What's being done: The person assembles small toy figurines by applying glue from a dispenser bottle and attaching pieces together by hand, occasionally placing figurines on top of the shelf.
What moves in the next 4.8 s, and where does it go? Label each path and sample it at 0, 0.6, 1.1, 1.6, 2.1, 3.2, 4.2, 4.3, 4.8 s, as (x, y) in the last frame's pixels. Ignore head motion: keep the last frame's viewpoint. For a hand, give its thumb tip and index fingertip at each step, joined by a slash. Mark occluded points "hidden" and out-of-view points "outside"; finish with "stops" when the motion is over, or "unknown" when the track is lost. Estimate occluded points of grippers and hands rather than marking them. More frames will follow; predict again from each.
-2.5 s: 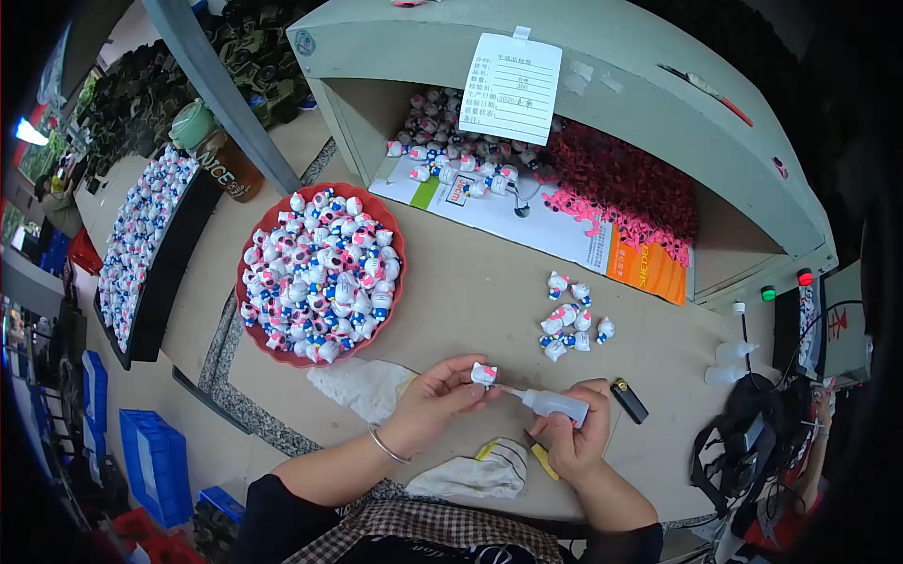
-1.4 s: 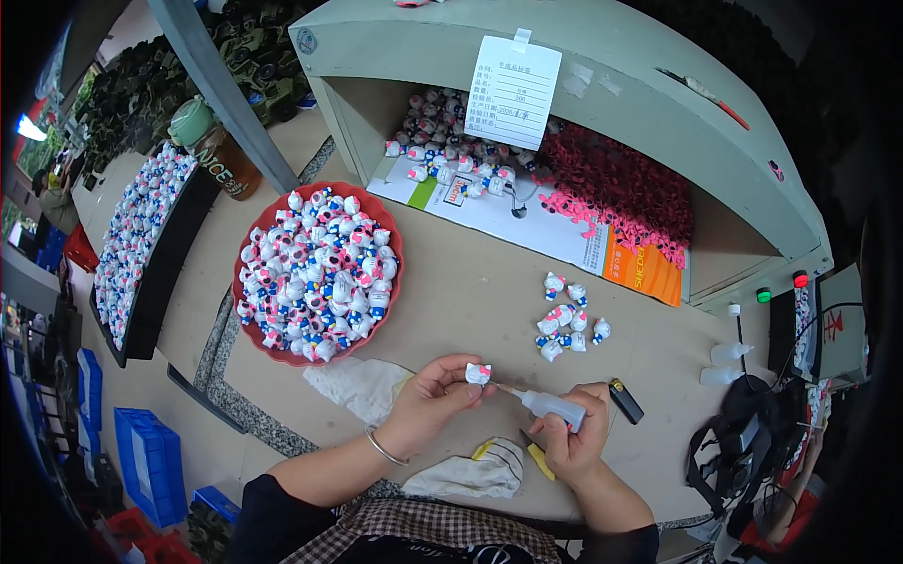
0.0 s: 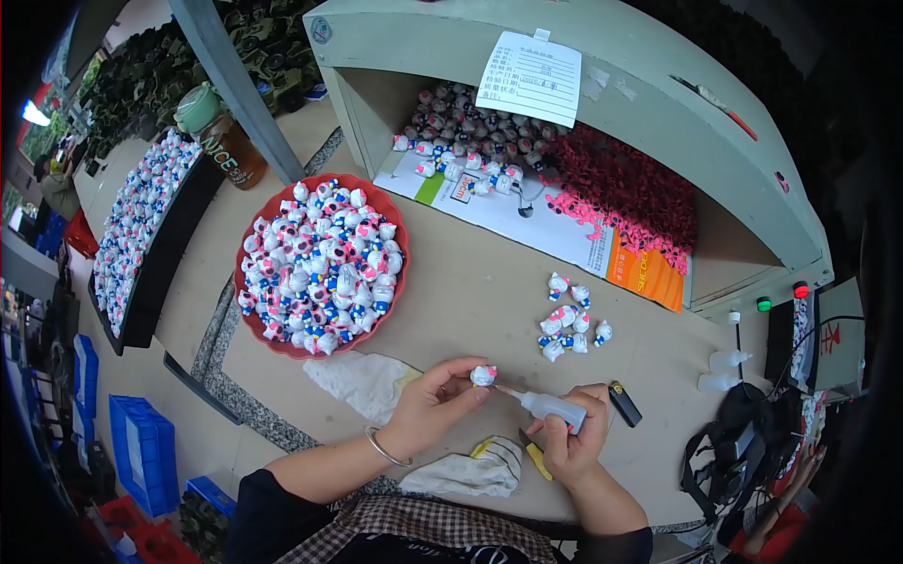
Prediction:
translucent glue bottle: (552, 409) (601, 244) (570, 229) (553, 399) (531, 387) (607, 382) (545, 407) (544, 404) (553, 406)
white cat figurine: (557, 286) (557, 286) (557, 286) (557, 286) (557, 286) (557, 286) (483, 372) stops
left hand: (481, 396)/(484, 363) (482, 396)/(487, 364) (478, 397)/(485, 364) (482, 394)/(489, 359) (479, 391)/(489, 365) (449, 320)/(458, 301) (475, 389)/(486, 355) stops
right hand: (544, 416)/(560, 403) (582, 249)/(586, 237) (570, 241)/(575, 228) (513, 399)/(518, 395) (498, 386)/(505, 377) (590, 379)/(600, 358) (540, 419)/(550, 403) (539, 412)/(551, 397) (549, 411)/(566, 395)

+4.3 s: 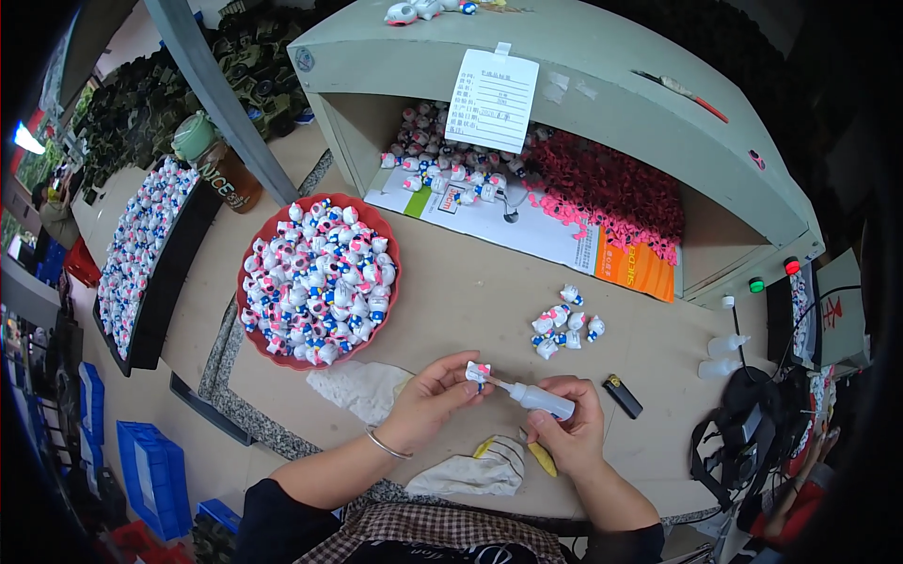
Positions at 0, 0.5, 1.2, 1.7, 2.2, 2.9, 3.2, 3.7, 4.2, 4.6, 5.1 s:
translucent glue bottle: (540, 400) (549, 401) (554, 402) (547, 405) (555, 404) (544, 407) (551, 404) (616, 302) (574, 265) (585, 376) (530, 395)
pink toy sunglasses: hidden hidden hidden hidden hidden hidden hidden hidden hidden (539, 372) (492, 394)
left hand: (471, 387)/(478, 354) (469, 388)/(475, 359) (473, 390)/(479, 361) (474, 392)/(481, 362) (475, 392)/(478, 362) (481, 399)/(484, 367) (477, 398)/(478, 366) (476, 399)/(479, 365) (472, 394)/(474, 361) (474, 394)/(479, 362) (478, 402)/(486, 372)
right hand: (536, 408)/(546, 393) (546, 406)/(561, 390) (550, 408)/(563, 394) (545, 410)/(557, 397) (551, 408)/(563, 395) (535, 413)/(553, 397) (549, 409)/(559, 398) (590, 300)/(594, 288) (573, 270)/(579, 257) (547, 377)/(550, 371) (495, 397)/(503, 393)

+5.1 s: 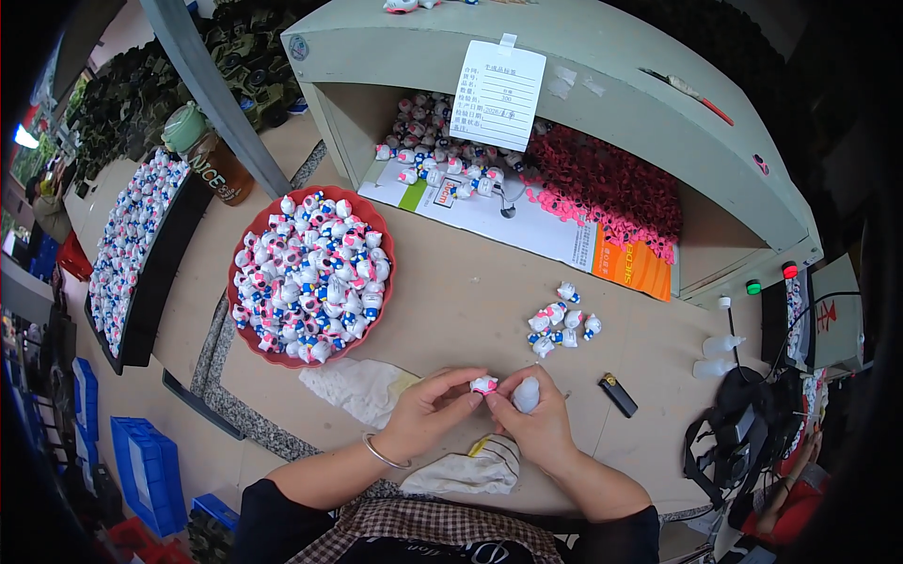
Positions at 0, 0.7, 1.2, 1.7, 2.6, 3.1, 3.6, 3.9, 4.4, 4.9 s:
translucent glue bottle: (526, 393) (525, 394) (553, 389) (590, 336) (579, 406) (541, 404) stops
white cat figurine: (539, 323) (539, 323) (539, 323) (535, 320) (479, 380) (472, 371) stops
left hand: (474, 400)/(483, 369) (472, 396)/(487, 372) (337, 292)/(352, 272) (528, 329)/(529, 304) (468, 393)/(480, 366) (461, 384)/(471, 355) (462, 386)/(471, 358) stops
right hand: (491, 395)/(499, 391) (489, 399)/(494, 385) (528, 392)/(536, 368) (579, 342)/(588, 316) (584, 412)/(590, 385) (540, 409)/(551, 392) (533, 409)/(548, 391) (533, 408)/(549, 391) (536, 408)/(552, 393) (540, 406)/(550, 393)

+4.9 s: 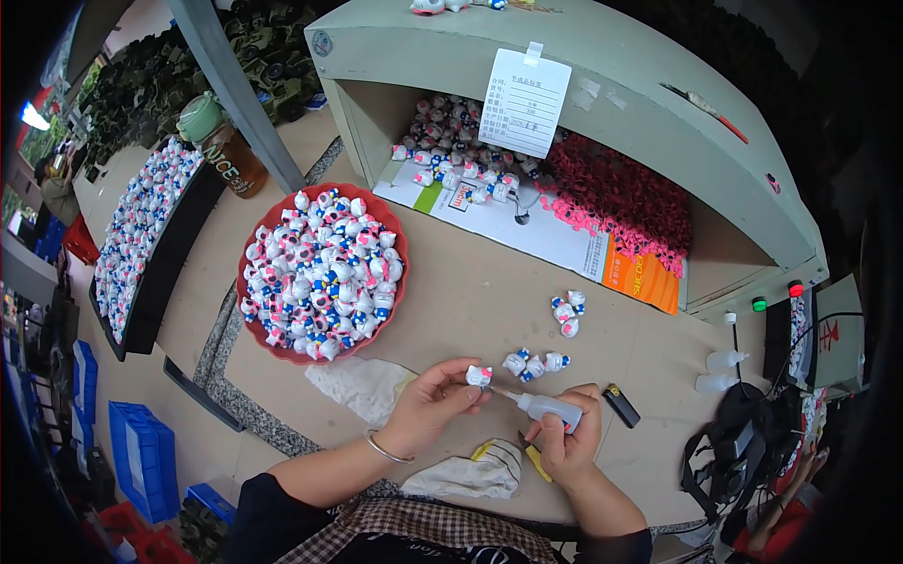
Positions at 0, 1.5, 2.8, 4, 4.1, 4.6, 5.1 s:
translucent glue bottle: (549, 409) (609, 352) (552, 161) (539, 266) (544, 268) (569, 415) (504, 447)
white cat figurine: (478, 376) (482, 381) (473, 373) (473, 377) (477, 378) (490, 389) (486, 394)
pink toy sunglasses: hidden hidden hidden hidden hidden (532, 385) (487, 400)
right hand: (545, 413)/(555, 401) (589, 342)/(600, 329) (559, 162)/(559, 138) (557, 269)/(551, 257) (564, 272)/(560, 260) (541, 388)/(546, 379) (511, 422)/(498, 407)

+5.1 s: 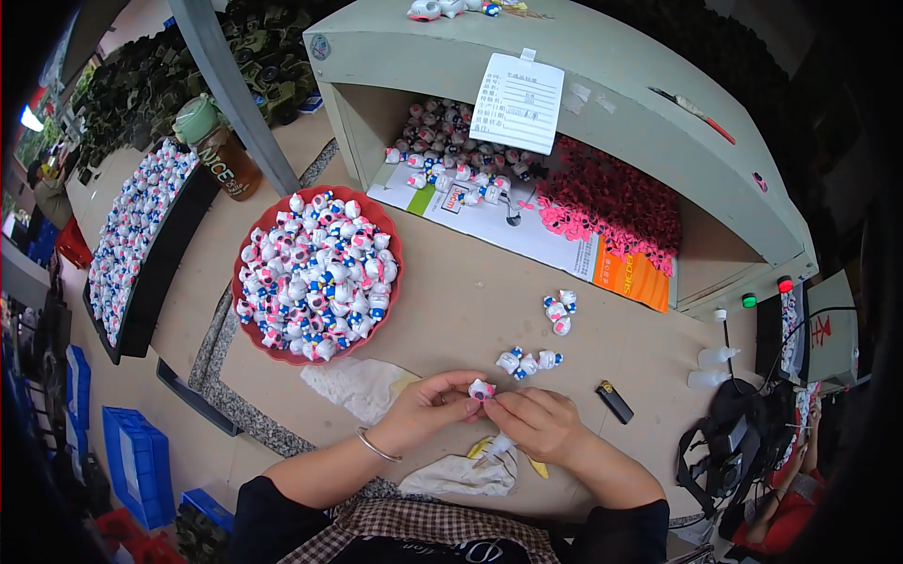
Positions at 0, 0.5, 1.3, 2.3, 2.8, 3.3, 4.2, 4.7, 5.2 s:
translucent glue bottle: (501, 443) (535, 429) (525, 405) (519, 395) (519, 390) (559, 368) (597, 383) (551, 404) (544, 409)
white cat figurine: (481, 391) (483, 387) (482, 380) (478, 386) (479, 388) (371, 296) hidden hidden hidden
white cat figurine: (509, 360) (509, 360) (509, 360) (509, 360) (509, 360) (509, 360) (491, 359) (479, 383) (478, 382)
pink toy sunglasses: (483, 396) (500, 389) (491, 376) (481, 392) (484, 392) hidden hidden hidden hidden
left hand: (471, 404)/(482, 374) (475, 404)/(488, 375) (474, 397)/(482, 374) (468, 397)/(477, 371) (465, 395)/(476, 371) (362, 306)/(370, 283) (489, 371)/(502, 351) (474, 394)/(481, 364) (472, 396)/(480, 367)
right hand: (507, 418)/(494, 403) (509, 410)/(512, 400) (492, 395)/(500, 388) (483, 400)/(485, 378) (481, 403)/(482, 386) (545, 381)/(556, 346) (598, 388)/(599, 371) (553, 413)/(560, 393) (542, 415)/(553, 399)

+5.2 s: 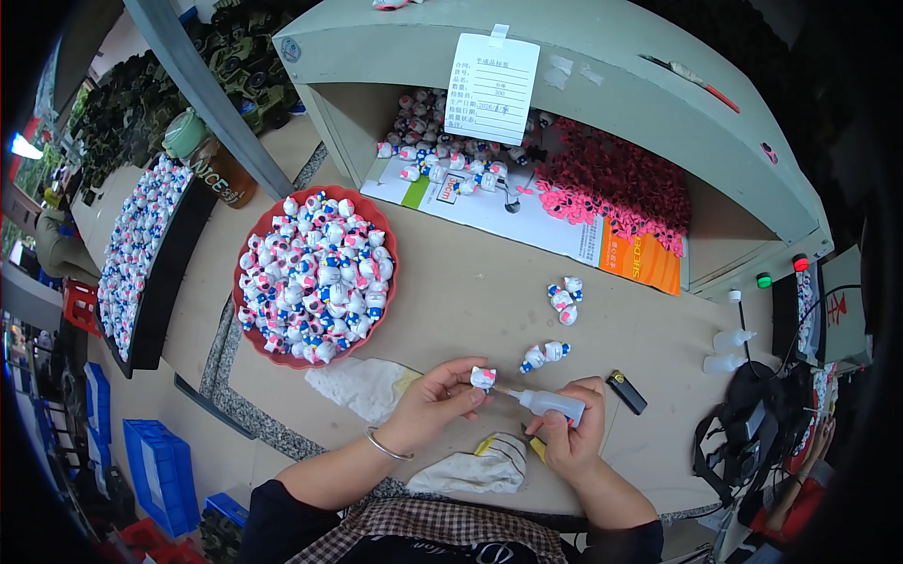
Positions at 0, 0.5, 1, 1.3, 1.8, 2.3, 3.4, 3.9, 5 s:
translucent glue bottle: (550, 405) (553, 404) (554, 408) (553, 406) (549, 405) (548, 409) (577, 245) (564, 393) (530, 395)
pink toy sunglasses: hidden hidden hidden hidden hidden hidden hidden (517, 388) (496, 390)
right hand: (549, 411)/(560, 394) (549, 409)/(562, 394) (547, 413)/(561, 399) (548, 411)/(562, 395) (542, 410)/(557, 394) (538, 416)/(555, 398) (578, 258)/(582, 239) (527, 399)/(535, 391) (494, 399)/(499, 386)

